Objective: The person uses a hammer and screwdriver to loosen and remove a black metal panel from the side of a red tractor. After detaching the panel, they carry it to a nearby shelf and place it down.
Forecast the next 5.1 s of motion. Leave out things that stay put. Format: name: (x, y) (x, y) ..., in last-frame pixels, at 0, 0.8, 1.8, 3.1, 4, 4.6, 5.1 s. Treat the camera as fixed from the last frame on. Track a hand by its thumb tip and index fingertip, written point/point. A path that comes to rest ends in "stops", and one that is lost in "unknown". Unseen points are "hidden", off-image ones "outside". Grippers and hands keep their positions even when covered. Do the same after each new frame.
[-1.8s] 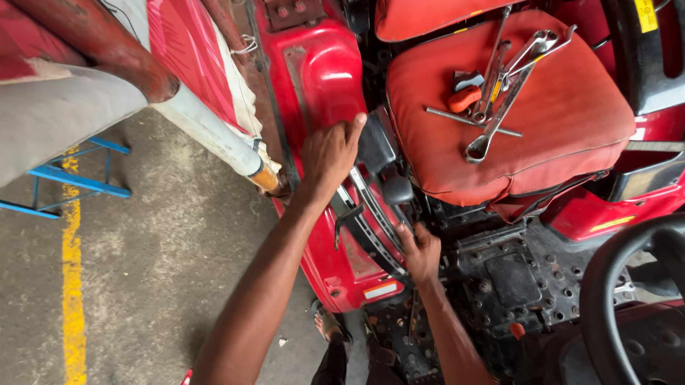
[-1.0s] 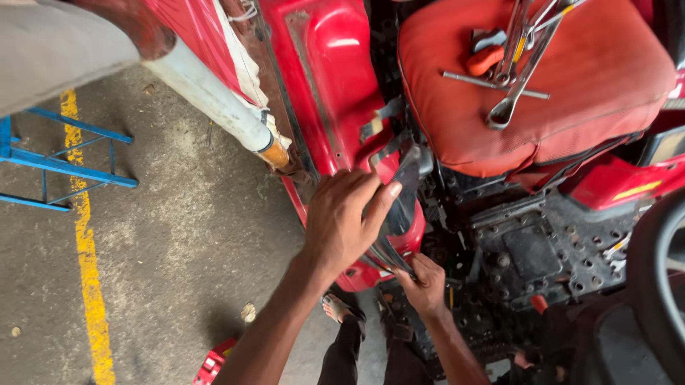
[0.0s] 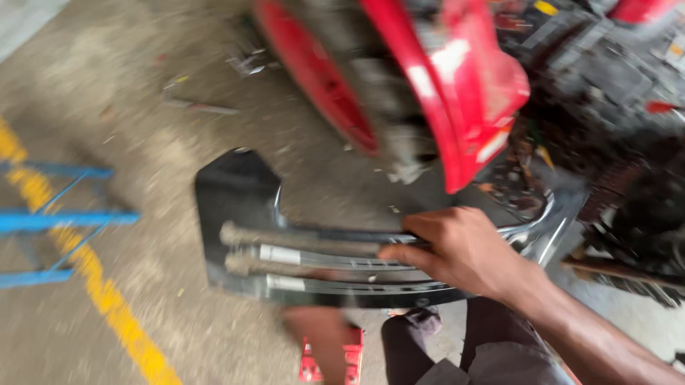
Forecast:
curved black slotted metal panel: (369, 267) (236, 285) (40, 208) (62, 152) (60, 178) outside hidden
left hand: (351, 286)/(343, 268) (241, 273)/(246, 255) (133, 182)/(136, 169) (113, 175)/(120, 177) (107, 190)/(117, 189) (120, 163)/(129, 149) (129, 120)/(141, 129)
right hand: (387, 259)/(424, 246) (269, 191)/(253, 174) (24, 189)/(44, 178) (80, 147)/(82, 147) (95, 173)/(79, 180) (64, 161)/(53, 156) (215, 217)/(219, 219)

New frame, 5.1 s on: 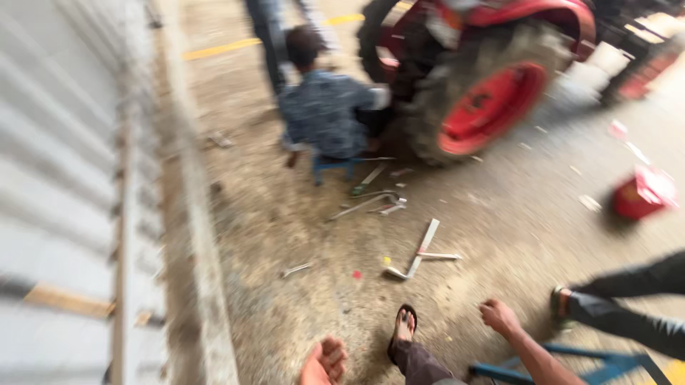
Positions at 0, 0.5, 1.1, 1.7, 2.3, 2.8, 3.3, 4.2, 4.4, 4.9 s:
left hand: (319, 327)/(333, 323) (433, 235)/(443, 239) (612, 203)/(625, 218) outside outside outside outside outside outside outside
right hand: (474, 300)/(474, 302) (480, 313)/(479, 313) (639, 256)/(630, 253) outside outside outside outside outside outside outside

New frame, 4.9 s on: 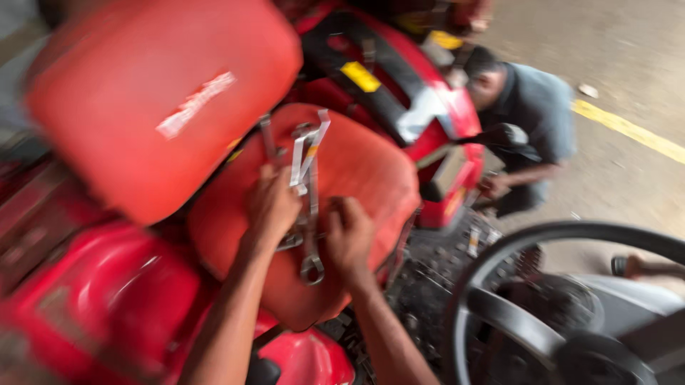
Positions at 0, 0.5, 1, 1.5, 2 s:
left hand: (291, 185)/(288, 170) (298, 180)/(291, 168) (345, 182)/(351, 173) (356, 174)/(365, 184) (352, 176)/(363, 187)
right hand: (334, 209)/(331, 201) (338, 199)/(337, 193) (344, 195)/(345, 185) (352, 202)/(362, 182) (348, 207)/(361, 180)

